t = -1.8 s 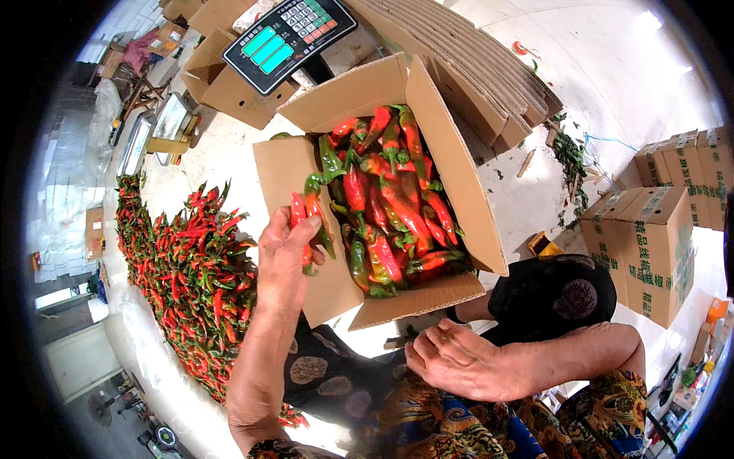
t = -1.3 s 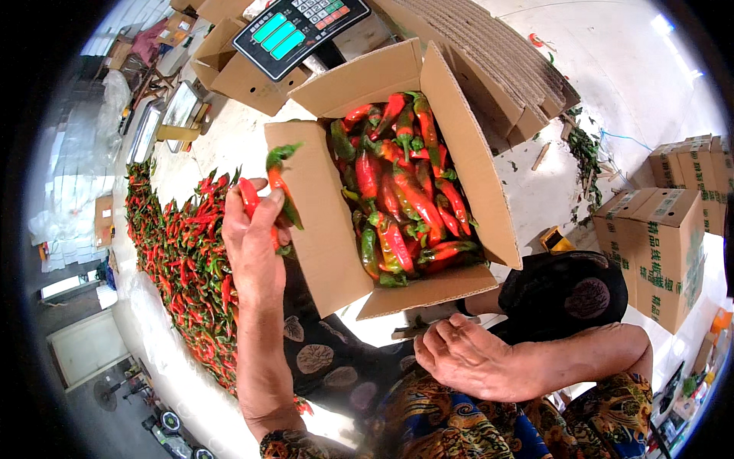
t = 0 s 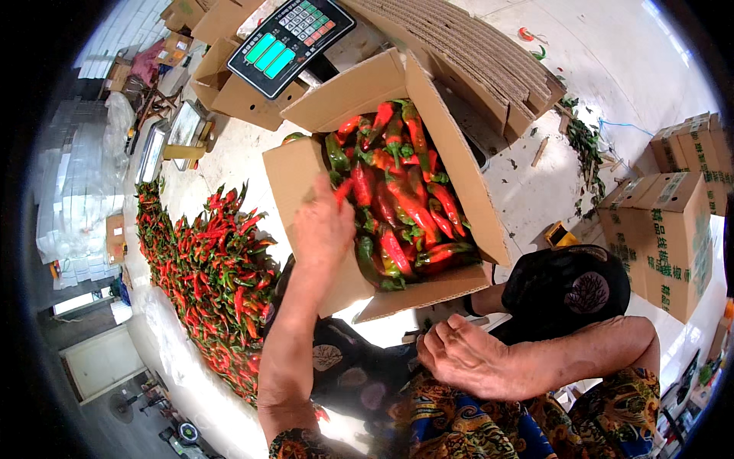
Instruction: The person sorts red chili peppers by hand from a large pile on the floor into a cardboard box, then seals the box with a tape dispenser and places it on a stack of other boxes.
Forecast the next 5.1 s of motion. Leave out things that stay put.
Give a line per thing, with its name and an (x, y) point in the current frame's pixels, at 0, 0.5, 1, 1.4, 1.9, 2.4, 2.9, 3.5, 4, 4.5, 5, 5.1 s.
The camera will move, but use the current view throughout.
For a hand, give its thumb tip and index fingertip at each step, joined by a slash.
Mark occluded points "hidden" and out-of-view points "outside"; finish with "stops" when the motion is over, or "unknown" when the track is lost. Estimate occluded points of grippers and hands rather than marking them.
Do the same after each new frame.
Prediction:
handful of red and green chili peppers: (342, 189) (320, 176) (348, 180) (345, 171) (390, 157) hidden hidden hidden hidden hidden hidden hidden
red chili pepper with green stem: (393, 250) (393, 250) (393, 250) (393, 250) (393, 250) (393, 250) (393, 250) (393, 250) (393, 250) (360, 223) (400, 239) (403, 251)
left hand: (339, 198)/(325, 176) (323, 189)/(307, 162) (346, 190)/(329, 171) (339, 183)/(325, 167) (401, 164)/(398, 171) (433, 166)/(422, 151) (434, 177)/(429, 158) (346, 105)/(344, 88) (370, 184)/(369, 154) (344, 218)/(346, 200) (393, 220)/(387, 208) (396, 228)/(391, 212)
right hand: (453, 361)/(443, 343) (457, 365)/(451, 345) (457, 362)/(451, 341) (454, 362)/(449, 341) (462, 358)/(453, 335) (452, 357)/(444, 334) (454, 357)/(447, 337) (457, 310)/(455, 300) (457, 315)/(449, 295) (443, 361)/(433, 344) (452, 342)/(444, 326) (460, 320)/(454, 308)

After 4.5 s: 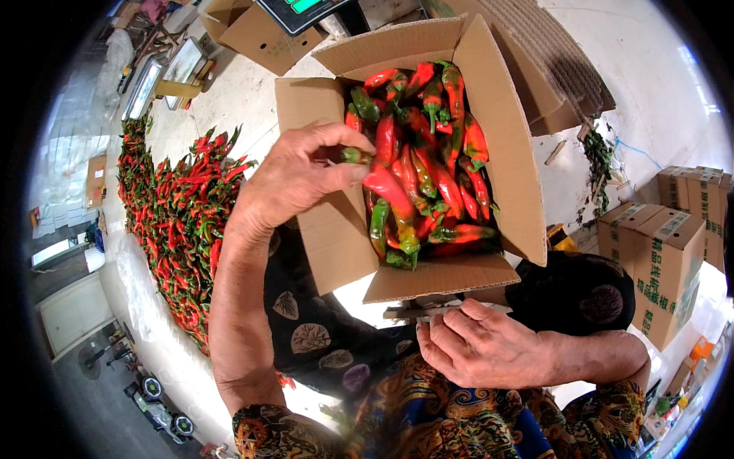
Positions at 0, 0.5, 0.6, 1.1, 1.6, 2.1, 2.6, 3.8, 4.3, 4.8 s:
cardboard box of chili peppers: (415, 166) (415, 166) (415, 166) (415, 166) (415, 166) (415, 166) (415, 166) (406, 163) (397, 164) (400, 166)
red chili pepper with green stem: (387, 187) (425, 213) (422, 226) (414, 217) (390, 221) (394, 223) (391, 223) hidden hidden hidden
left hand: (366, 177)/(369, 157) (421, 190)/(411, 175) (419, 199)/(413, 180) (416, 184)/(407, 169) (383, 195)/(382, 173) (386, 201)/(381, 181) (384, 191)/(375, 169) (403, 210)/(404, 108) (398, 205)/(400, 107) (306, 116)/(283, 85)
right hand: (450, 351)/(442, 332) (468, 334)/(464, 316) (481, 312)/(479, 299) (469, 244)/(463, 230) (441, 252)/(423, 236) (447, 251)/(436, 241) (441, 287)/(446, 267) (464, 189)/(466, 174) (450, 172)/(465, 137) (434, 135)/(430, 53)

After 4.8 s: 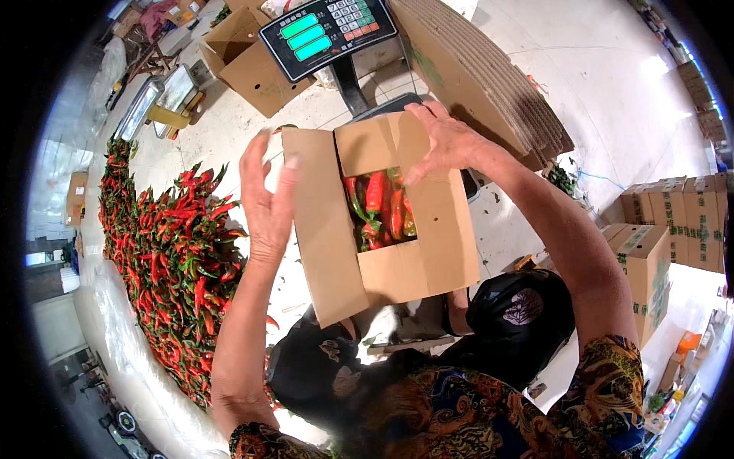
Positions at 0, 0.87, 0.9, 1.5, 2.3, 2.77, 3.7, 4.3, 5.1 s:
cardboard box of chili peppers: (384, 212) (407, 221) (408, 221) (403, 216) (411, 213) (404, 213) (404, 213) (404, 213) (413, 216)
yellow tape dispenser: (524, 265) (524, 265) (524, 265) (524, 265) (539, 252) (539, 211) (423, 217) (421, 215) (438, 224)
left hand: (309, 166)/(288, 133) (410, 167)/(403, 131) (410, 167)/(402, 130) (399, 149)/(394, 119) (412, 142)/(399, 106) (494, 172)/(482, 158) (278, 192)/(285, 208) (346, 202)/(340, 207) (363, 198)/(364, 202)
right hand: (415, 184)/(412, 108) (419, 196)/(430, 125) (419, 196)/(430, 125) (462, 213)/(475, 156) (532, 272)/(544, 250) (521, 262)/(545, 194) (459, 247)/(453, 188) (453, 239)/(441, 186) (458, 243)/(442, 188)

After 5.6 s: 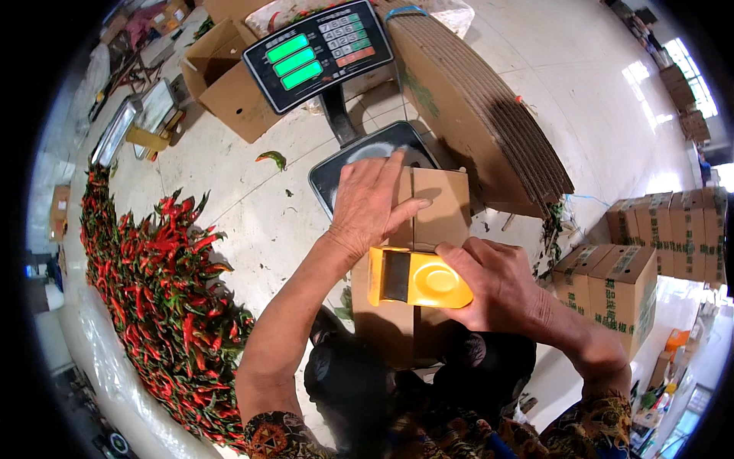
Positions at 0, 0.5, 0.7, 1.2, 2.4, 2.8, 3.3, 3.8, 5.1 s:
yellow tape dispenser: (419, 279) (412, 270) (418, 269) (570, 273) (581, 206) (488, 265) (442, 273) (448, 275) (446, 280)
left hand: (425, 202)/(399, 153) (414, 194)/(415, 160) (418, 190)/(417, 160) (414, 188)/(415, 159) (400, 274)/(414, 263) (296, 254)/(302, 256) (298, 243)/(303, 254) (336, 244)/(334, 245) (436, 199)/(435, 153)
right hand: (443, 300)/(445, 254) (438, 292)/(445, 250) (450, 289)/(450, 245) (577, 293)/(595, 257) (579, 298)/(600, 190) (503, 306)/(513, 233) (465, 298)/(462, 245) (473, 297)/(467, 247) (477, 297)/(469, 246)

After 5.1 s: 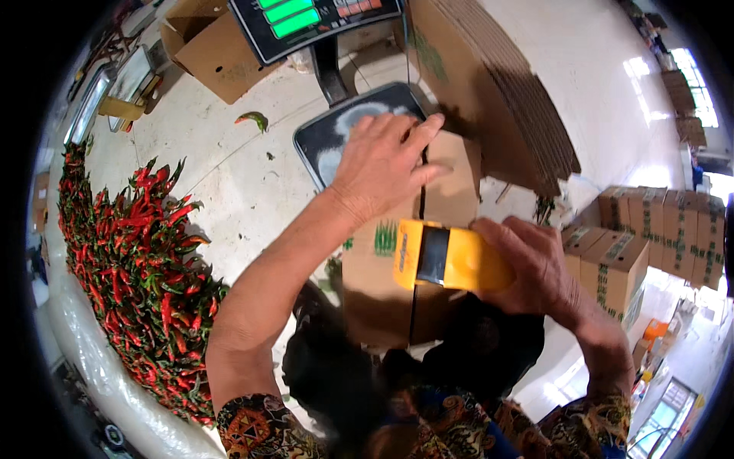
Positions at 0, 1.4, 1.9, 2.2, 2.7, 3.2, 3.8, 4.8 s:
cardboard box of chili peppers: (411, 235) (409, 236) (398, 236) (398, 230) (358, 223) (360, 220) (362, 216) (364, 240)
yellow tape dispenser: (450, 257) (493, 246) (491, 252) (465, 256) (322, 224) (456, 246) (455, 238) (368, 236)
left hand: (438, 166)/(441, 116) (408, 151)/(420, 126) (358, 207)/(382, 207) (333, 193)/(357, 196) (305, 151)/(302, 146) (311, 152)/(300, 152) (288, 186)/(308, 182) (348, 149)/(324, 147)
right hand: (481, 277)/(479, 221) (501, 263)/(509, 232) (489, 267)/(499, 237) (491, 279)/(499, 242) (356, 246)/(364, 200) (472, 273)/(486, 235) (458, 251)/(465, 228) (409, 263)/(416, 216)

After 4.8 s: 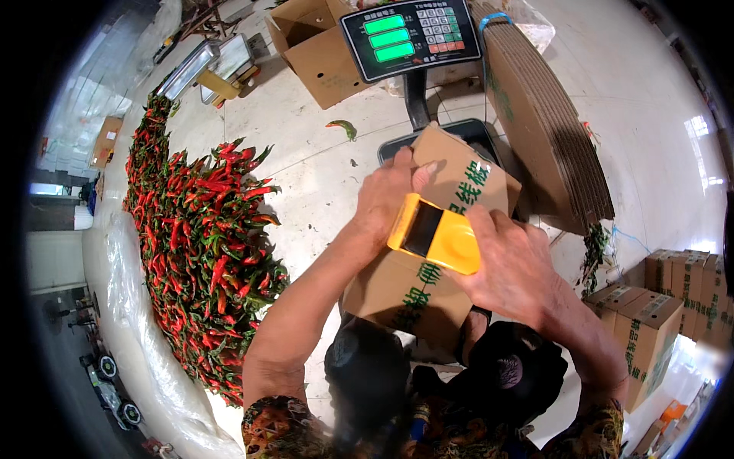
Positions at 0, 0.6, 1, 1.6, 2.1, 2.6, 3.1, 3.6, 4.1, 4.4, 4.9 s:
cardboard box of chili peppers: (430, 241) (407, 225) (398, 230) (402, 230) (411, 228) (464, 256) (454, 250) (440, 272) (447, 275) (441, 268) (461, 242)
yellow tape dispenser: (436, 234) (506, 277) (518, 299) (476, 266) (515, 278) (562, 235) (550, 249) (533, 287) (542, 290) (541, 286) (555, 302)
left hand: (432, 164)/(410, 160) (387, 153)/(371, 152) (374, 151)/(361, 154) (378, 149)/(367, 155) (392, 150)/(381, 144) (464, 237)/(461, 191) (401, 234)/(417, 243) (369, 211)/(383, 219) (364, 218)/(389, 228) (350, 206)/(381, 220) (384, 146)/(402, 161)
right hand: (464, 265)/(478, 225) (508, 301)/(528, 274) (516, 314)/(532, 294) (488, 282)/(492, 268) (507, 294)/(523, 273) (561, 242)/(558, 195) (548, 267)/(545, 229) (536, 301)/(529, 263) (555, 288)/(548, 262) (553, 291)/(544, 254) (567, 306)/(557, 270)

